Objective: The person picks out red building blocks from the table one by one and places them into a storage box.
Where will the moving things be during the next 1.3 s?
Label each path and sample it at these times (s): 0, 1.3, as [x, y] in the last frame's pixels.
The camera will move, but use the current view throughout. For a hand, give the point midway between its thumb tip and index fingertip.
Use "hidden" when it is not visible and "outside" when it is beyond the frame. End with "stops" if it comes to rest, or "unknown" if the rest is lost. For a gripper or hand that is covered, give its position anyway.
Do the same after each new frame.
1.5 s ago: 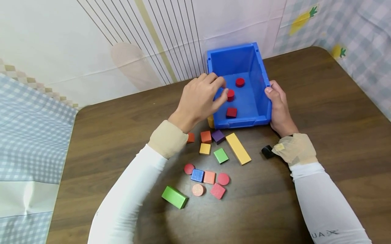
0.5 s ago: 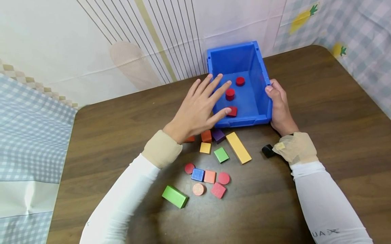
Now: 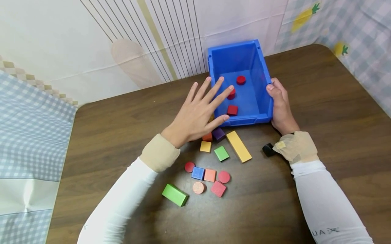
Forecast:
left hand: [231, 103] [221, 115]

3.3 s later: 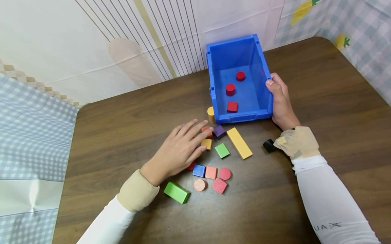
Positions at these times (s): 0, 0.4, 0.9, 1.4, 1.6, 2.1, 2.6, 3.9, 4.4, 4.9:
red cylinder block: [192, 167] [192, 167] [192, 167] [192, 167] [192, 167] [192, 167] [190, 166] [196, 157] [196, 156] [201, 151]
left hand: [210, 140] [207, 143] [206, 149] [201, 156] [200, 159] [197, 166] [196, 166] [200, 157] [203, 159] [207, 154]

